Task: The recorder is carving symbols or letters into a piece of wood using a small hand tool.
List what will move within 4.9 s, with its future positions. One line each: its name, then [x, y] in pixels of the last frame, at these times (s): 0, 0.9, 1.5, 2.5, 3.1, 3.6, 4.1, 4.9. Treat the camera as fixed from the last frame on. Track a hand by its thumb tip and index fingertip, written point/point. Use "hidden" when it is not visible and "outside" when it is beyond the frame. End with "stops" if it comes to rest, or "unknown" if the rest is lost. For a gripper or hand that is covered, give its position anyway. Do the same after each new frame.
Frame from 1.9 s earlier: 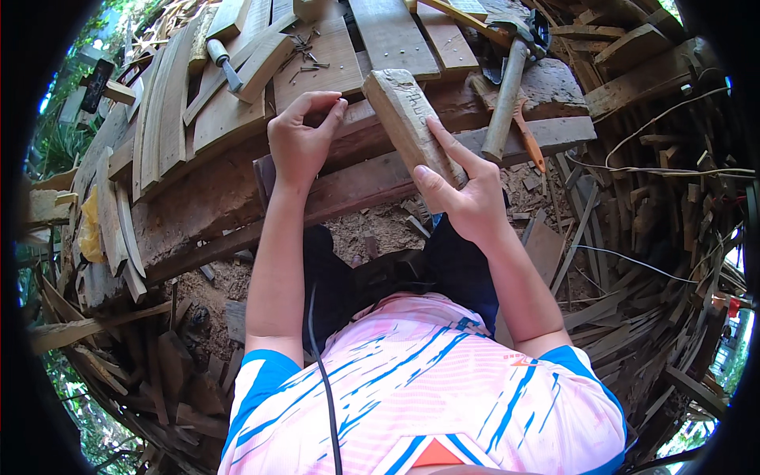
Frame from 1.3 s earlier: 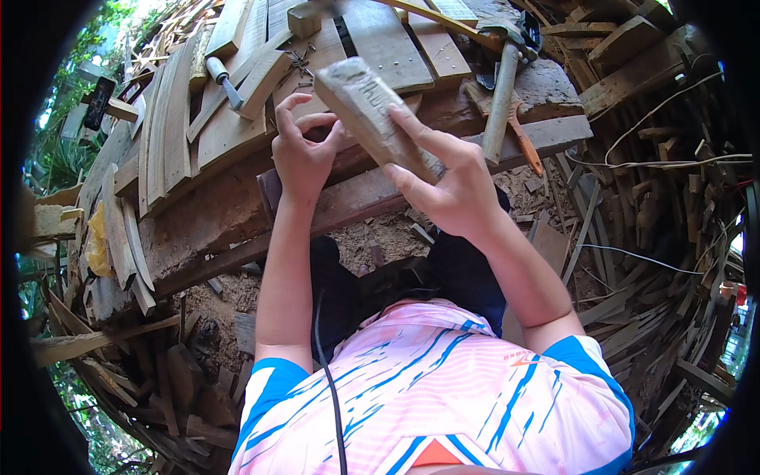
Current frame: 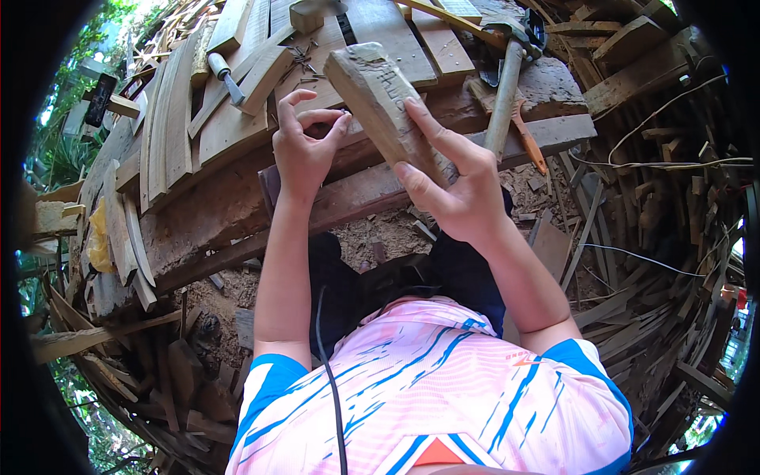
wooden block with handwritten letters: [386, 114] [408, 127] [399, 124] [420, 119] [410, 102] [424, 88] [418, 84] [398, 75]
left hand: [347, 114]/[313, 97] [345, 115]/[313, 97] [348, 118]/[316, 99] [331, 109]/[327, 105] [326, 116]/[321, 119] [342, 111]/[342, 97] [351, 107]/[347, 101] [341, 103]/[338, 93]
right hand: [405, 172]/[414, 101] [420, 170]/[428, 119] [413, 177]/[424, 113] [430, 165]/[449, 107] [401, 155]/[410, 106] [415, 131]/[420, 100] [405, 126]/[413, 98] [385, 118]/[400, 83]

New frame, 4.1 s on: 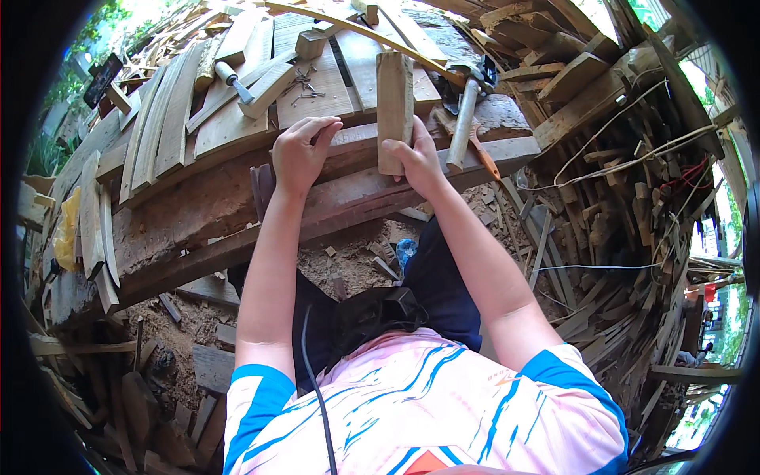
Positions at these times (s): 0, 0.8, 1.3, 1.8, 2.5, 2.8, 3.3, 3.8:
wooden block with handwritten letters: [395, 109] [379, 103] [380, 95] [366, 87] [365, 86] [359, 84] [359, 88] [390, 101]
left hand: [340, 124]/[336, 120] [327, 124]/[324, 116] [317, 117]/[318, 107] [307, 113]/[308, 101] [296, 108]/[294, 95] [297, 109]/[295, 97] [286, 112]/[286, 99] [329, 117]/[326, 110]
right hand: [383, 143]/[389, 123] [366, 137]/[378, 111] [368, 132]/[378, 108] [351, 131]/[372, 112] [346, 130]/[369, 107] [342, 129]/[363, 107] [342, 136]/[362, 112] [375, 137]/[389, 116]

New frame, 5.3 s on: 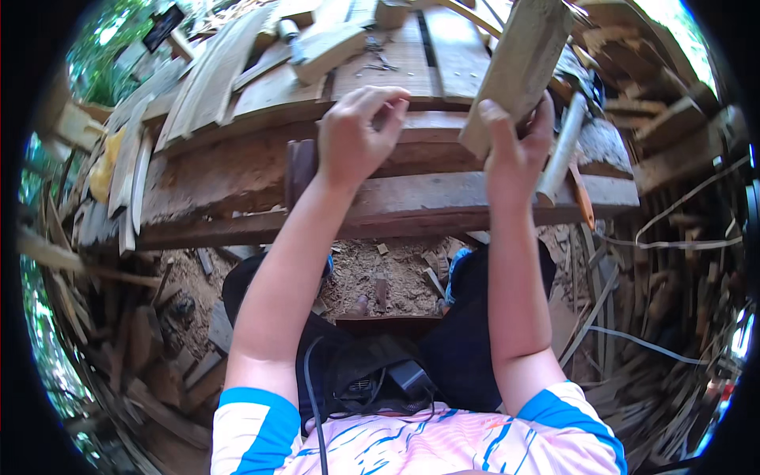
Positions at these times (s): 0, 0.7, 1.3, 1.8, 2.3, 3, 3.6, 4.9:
wooden block with handwritten letters: [520, 69] [529, 114] [523, 108] [520, 108] [514, 109] [508, 121] [508, 118] [560, 131]
curved wooden strip: [422, 123] [422, 123] [422, 123] [422, 123] [404, 134] [378, 158] [371, 156] [419, 144]
left hand: [401, 104]/[403, 92] [382, 88]/[373, 92] [376, 92]/[366, 93] [383, 91]/[380, 87] [377, 89]/[385, 77] [348, 151]/[366, 165] [301, 161]/[307, 174] [388, 155]/[376, 125]
right hand: [486, 102]/[516, 79] [506, 120]/[512, 112] [501, 119]/[507, 116] [505, 120]/[500, 109] [508, 118]/[496, 107] [512, 119]/[492, 106] [514, 119]/[491, 107] [539, 139]/[533, 118]

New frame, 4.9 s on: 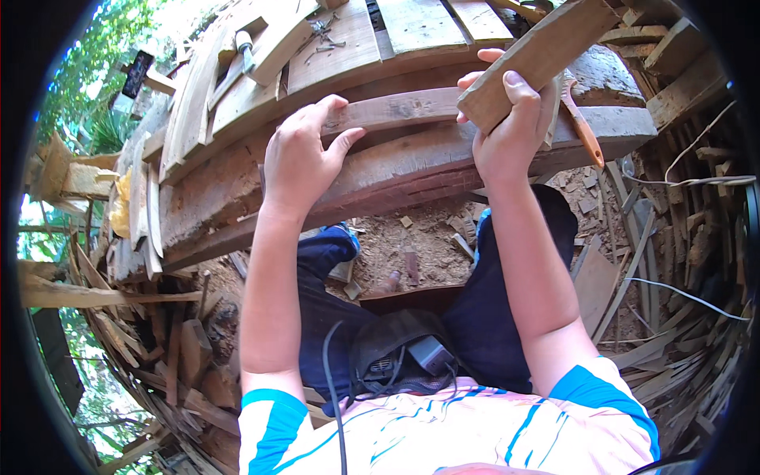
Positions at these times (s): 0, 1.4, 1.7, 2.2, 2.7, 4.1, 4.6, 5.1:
wooden block with handwritten letters: [537, 59] [483, 115] [475, 121] [445, 124] [411, 138] [477, 129] stops
left hand: [359, 131]/[341, 104] [375, 119]/[370, 108] [375, 117]/[373, 108] [385, 120]/[360, 95] [396, 126]/[364, 108] [374, 113]/[368, 108] [372, 109]/[370, 100] [368, 90]/[365, 89]
right hand: [512, 73]/[503, 52] [488, 109]/[460, 76] [481, 104]/[473, 66] [430, 140]/[461, 64] [426, 201]/[421, 107] [474, 139]/[467, 100] [483, 120]/[481, 91] [479, 123]/[480, 92]

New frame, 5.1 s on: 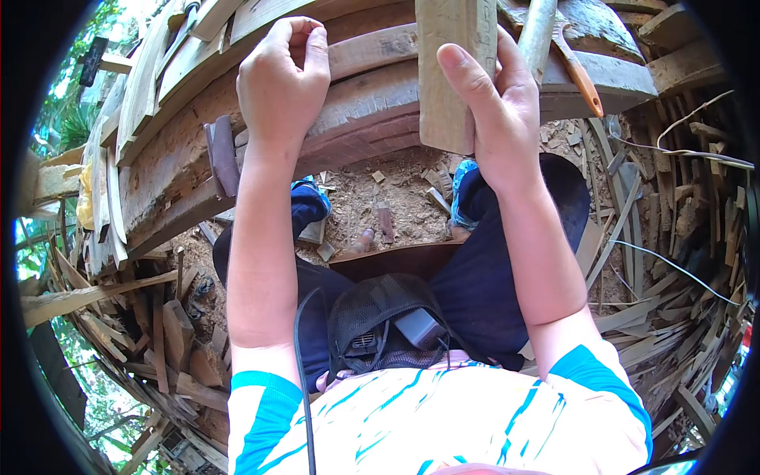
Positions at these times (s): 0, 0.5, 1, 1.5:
wooden block with handwritten letters: [455, 65] [449, 69] [450, 78] [382, 77]
left hand: [320, 30]/[318, 30] [333, 46]/[333, 32] [326, 56]/[322, 41] [340, 65]/[297, 25]
right hand: [452, 51]/[454, 24] [441, 58]/[451, 18] [440, 64]/[451, 15] [416, 146]/[413, 43]

